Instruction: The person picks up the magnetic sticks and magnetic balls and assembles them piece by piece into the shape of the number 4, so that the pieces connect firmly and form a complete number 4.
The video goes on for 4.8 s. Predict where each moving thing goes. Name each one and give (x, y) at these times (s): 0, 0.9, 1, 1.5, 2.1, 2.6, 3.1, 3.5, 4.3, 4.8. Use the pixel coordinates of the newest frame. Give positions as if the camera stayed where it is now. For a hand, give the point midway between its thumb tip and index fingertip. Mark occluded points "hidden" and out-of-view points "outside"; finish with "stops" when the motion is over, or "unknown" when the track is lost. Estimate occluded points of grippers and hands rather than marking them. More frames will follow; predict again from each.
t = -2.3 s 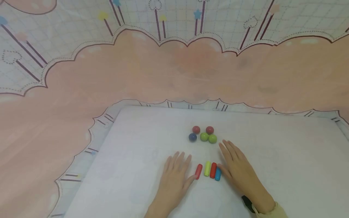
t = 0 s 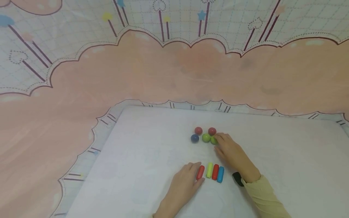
red magnetic stick: (200, 173) (202, 173) (202, 173) (201, 173) (199, 170) (199, 167) (198, 162) (197, 160) (199, 157) (201, 156)
green magnetic ball: (214, 140) (214, 140) (214, 140) (215, 141) (215, 141) (217, 144) (218, 146) (218, 148) (215, 153) (213, 155)
left hand: (198, 172) (198, 175) (198, 175) (197, 175) (195, 172) (194, 168) (193, 164) (192, 161) (193, 158) (196, 157)
right hand: (210, 143) (209, 141) (210, 141) (210, 141) (210, 142) (211, 144) (213, 148) (213, 150) (210, 154) (207, 156)

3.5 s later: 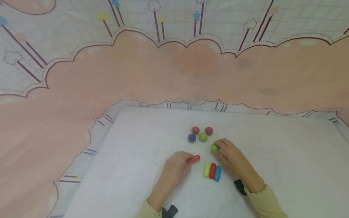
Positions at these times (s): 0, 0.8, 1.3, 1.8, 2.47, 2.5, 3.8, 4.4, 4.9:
red magnetic stick: (194, 159) (196, 156) (198, 156) (199, 155) (199, 155) (199, 155) (202, 154) (204, 153) (205, 154)
green magnetic ball: (215, 148) (212, 152) (209, 154) (210, 154) (209, 154) (209, 154) (213, 154) (215, 154) (217, 153)
left hand: (189, 161) (190, 158) (193, 157) (193, 156) (193, 156) (193, 156) (193, 145) (196, 139) (200, 137)
right hand: (210, 150) (207, 153) (204, 156) (204, 156) (204, 156) (204, 156) (207, 154) (210, 154) (211, 155)

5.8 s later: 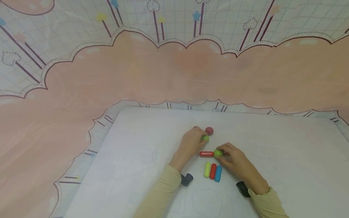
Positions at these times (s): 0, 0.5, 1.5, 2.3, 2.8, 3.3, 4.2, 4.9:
red magnetic stick: (207, 154) (207, 154) (207, 154) (207, 154) (205, 153) (201, 154) (200, 154) (197, 154)
green magnetic ball: (218, 154) (218, 154) (218, 154) (218, 153) (216, 153) (213, 153) (211, 154) (208, 154)
green magnetic ball: (205, 139) (205, 140) (202, 139) (193, 144) (189, 148) (188, 152) stops
left hand: (203, 138) (203, 138) (199, 138) (190, 144) (187, 148) (185, 152) (185, 154) (182, 153)
right hand: (212, 155) (212, 155) (212, 154) (212, 155) (211, 154) (207, 155) (205, 155) (203, 156)

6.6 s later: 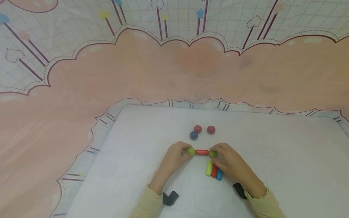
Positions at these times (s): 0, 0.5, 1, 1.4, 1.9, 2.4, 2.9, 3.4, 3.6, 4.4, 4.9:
yellow magnetic stick: (209, 168) (209, 168) (209, 168) (209, 168) (209, 169) (208, 169) (208, 168) (207, 164) (207, 161) (202, 151) (199, 147)
right hand: (207, 157) (205, 161) (203, 167) (203, 169) (203, 170) (203, 170) (202, 169) (201, 164) (201, 162) (197, 152) (194, 148)

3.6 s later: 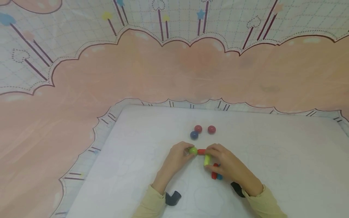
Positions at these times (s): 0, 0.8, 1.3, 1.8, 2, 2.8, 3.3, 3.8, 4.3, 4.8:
red magnetic stick: (202, 152) (206, 153) (205, 154) (205, 155) (205, 155) (208, 156) stops
green magnetic ball: (194, 151) (194, 151) (194, 153) (195, 154) (195, 154) (198, 154) stops
yellow magnetic stick: (207, 160) (202, 150) (200, 146) (199, 145) (198, 145) (200, 144) stops
left hand: (191, 151) (192, 151) (192, 152) (192, 153) (193, 153) (195, 154) stops
right hand: (201, 161) (197, 152) (195, 147) (194, 145) (193, 145) (195, 145) stops

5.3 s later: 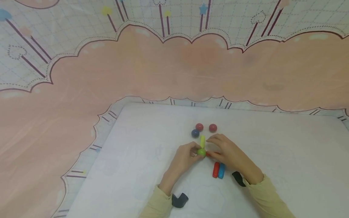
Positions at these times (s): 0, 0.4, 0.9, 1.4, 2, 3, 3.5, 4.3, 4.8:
blue magnetic stick: (221, 171) (221, 171) (221, 171) (221, 171) (221, 171) (220, 172) (222, 164) (221, 153) (221, 149)
right hand: (204, 148) (209, 155) (213, 162) (216, 168) (215, 172) (214, 173) (216, 165) (217, 154) (216, 150)

